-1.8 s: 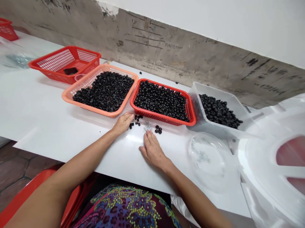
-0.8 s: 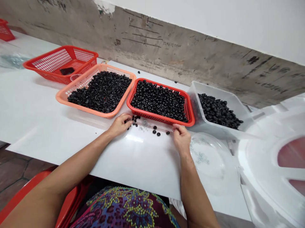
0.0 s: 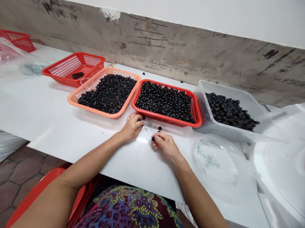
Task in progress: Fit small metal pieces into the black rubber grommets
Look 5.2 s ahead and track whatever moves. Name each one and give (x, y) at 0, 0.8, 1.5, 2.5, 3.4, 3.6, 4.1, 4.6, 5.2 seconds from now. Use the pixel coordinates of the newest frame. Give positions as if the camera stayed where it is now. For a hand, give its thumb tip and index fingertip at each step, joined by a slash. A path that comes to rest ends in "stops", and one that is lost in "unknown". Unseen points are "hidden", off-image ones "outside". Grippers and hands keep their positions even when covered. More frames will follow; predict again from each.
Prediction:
left hand: (142, 126)/(145, 125) (152, 135)/(154, 134) (147, 131)/(150, 129) (151, 132)/(149, 133) (154, 132)/(153, 133) (156, 136)/(155, 137) (153, 135)/(154, 135) (143, 126)/(148, 126) (147, 125)/(150, 124)

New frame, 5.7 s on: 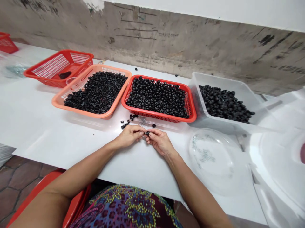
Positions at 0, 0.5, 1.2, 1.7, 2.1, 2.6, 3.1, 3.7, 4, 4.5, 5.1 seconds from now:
black rubber grommet: (148, 133) (147, 133) (146, 133) (147, 132) (145, 133) (145, 133) (145, 136) (146, 138) (146, 140) (147, 140) (149, 138)
left hand: (144, 133)/(147, 133) (144, 134)/(146, 133) (142, 134)/(145, 135) (143, 133)/(145, 133) (141, 133)/(145, 134) (141, 133)/(145, 136) (142, 136)/(147, 137) (146, 140)/(145, 140) (147, 142)/(154, 134) (148, 143)/(155, 134) (150, 137)/(156, 132)
right hand: (149, 134)/(147, 131) (149, 134)/(147, 131) (147, 134)/(146, 132) (148, 133)/(147, 132) (147, 134)/(147, 131) (146, 134)/(145, 133) (146, 136)/(144, 135) (147, 138)/(146, 139) (147, 139)/(146, 140) (147, 139)/(147, 142) (149, 136)/(148, 139)

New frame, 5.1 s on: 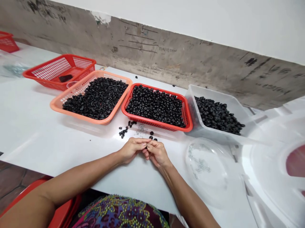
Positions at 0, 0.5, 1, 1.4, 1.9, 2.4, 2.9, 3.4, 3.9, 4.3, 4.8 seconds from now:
black rubber grommet: (147, 146) (145, 142) (218, 99) hidden hidden hidden hidden hidden hidden hidden hidden
black rubber grommet: (151, 137) (151, 137) (151, 137) (151, 137) (150, 137) (139, 137) (134, 128) (137, 134) (138, 138) (138, 132) (126, 121)
left hand: (148, 145)/(153, 140) (145, 139)/(151, 137) (143, 138)/(145, 145) (127, 121)/(128, 130) (128, 121)/(130, 127) (140, 142)/(147, 136) (135, 132)/(137, 127) (138, 136)/(141, 133) (138, 139)/(143, 138) (139, 135)/(141, 132) (126, 118)/(128, 119)
right hand: (146, 144)/(146, 147) (146, 141)/(145, 142) (215, 109)/(209, 112) (159, 127)/(157, 124) (150, 137)/(151, 137) (142, 137)/(140, 138) (143, 137)/(141, 139) (143, 136)/(141, 138) (141, 137)/(142, 140) (142, 134)/(142, 138) (126, 148)/(122, 141)

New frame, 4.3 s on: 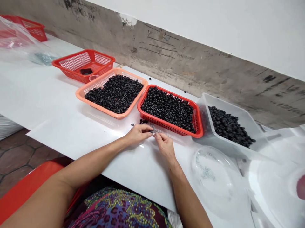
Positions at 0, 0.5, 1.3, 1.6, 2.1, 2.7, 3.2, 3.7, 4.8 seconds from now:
black rubber grommet: (152, 131) (141, 119) hidden hidden hidden (145, 120) (153, 133) stops
small black insert: hidden hidden hidden hidden hidden (147, 133) (156, 133) stops
left hand: (153, 134)/(155, 131) (141, 117)/(143, 118) (143, 119)/(143, 121) (144, 120)/(144, 121) (144, 121)/(144, 121) (146, 121)/(146, 119) (154, 135)/(154, 131) (153, 136)/(155, 131) (151, 136)/(156, 134)
right hand: (156, 134)/(154, 138) (138, 144)/(134, 137) (133, 145)/(133, 135) (133, 145)/(133, 136) (133, 145)/(133, 135) (147, 136)/(146, 134) (158, 135)/(157, 132) (156, 135)/(157, 133) (157, 138)/(153, 137)

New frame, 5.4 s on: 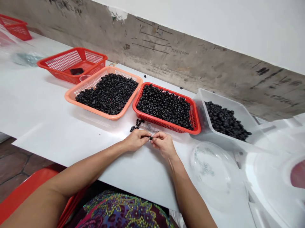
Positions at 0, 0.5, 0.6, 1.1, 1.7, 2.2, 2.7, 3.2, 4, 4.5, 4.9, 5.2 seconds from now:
black rubber grommet: (151, 138) (149, 139) (149, 139) (151, 140) (152, 141) (157, 134) hidden hidden hidden hidden hidden hidden
black rubber grommet: (162, 141) (162, 141) (162, 141) (162, 141) (162, 141) (162, 141) (162, 141) (161, 138) (156, 139) (137, 121) (141, 122) (145, 127)
left hand: (149, 139)/(154, 139) (148, 140)/(152, 140) (147, 139)/(152, 140) (150, 140)/(157, 140) (154, 142)/(156, 133) (151, 134)/(152, 127) (138, 118)/(141, 117) (148, 134)/(152, 132) (144, 124)/(144, 123) (138, 117)/(137, 117) (142, 123)/(144, 120) (146, 127)/(146, 126)
right hand: (152, 139)/(153, 138) (150, 139)/(151, 140) (149, 141)/(150, 142) (154, 142)/(152, 138) (150, 144)/(145, 141) (158, 137)/(155, 129) unknown

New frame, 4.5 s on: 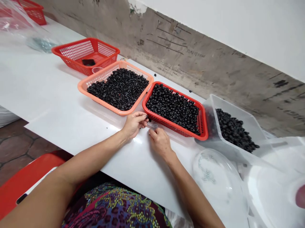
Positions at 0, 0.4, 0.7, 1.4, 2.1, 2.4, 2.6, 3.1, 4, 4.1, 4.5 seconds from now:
black rubber grommet: (147, 120) (151, 121) (154, 127) (156, 129) (157, 162) (157, 158) (158, 144) (158, 136) (161, 140) stops
small metal piece: hidden (153, 127) (159, 126) (157, 128) (157, 163) (157, 158) (158, 145) hidden hidden hidden hidden
left hand: (147, 116)/(147, 116) (151, 122)/(153, 120) (155, 127)/(154, 126) (156, 132)/(157, 130) (158, 164)/(160, 162) (158, 158)/(160, 157) (156, 144)/(159, 143) (158, 137)/(158, 135) (160, 142)/(160, 141) (159, 141)/(160, 140) (158, 143)/(161, 142)
right hand: (152, 134)/(150, 134) (155, 129)/(151, 128) (161, 127)/(159, 127) (159, 128)/(158, 125) (148, 129)/(145, 127) (149, 129)/(146, 128) (156, 128)/(152, 125) (166, 138)/(165, 135) (164, 144)/(160, 140) (163, 145)/(159, 141) (163, 145)/(161, 144)

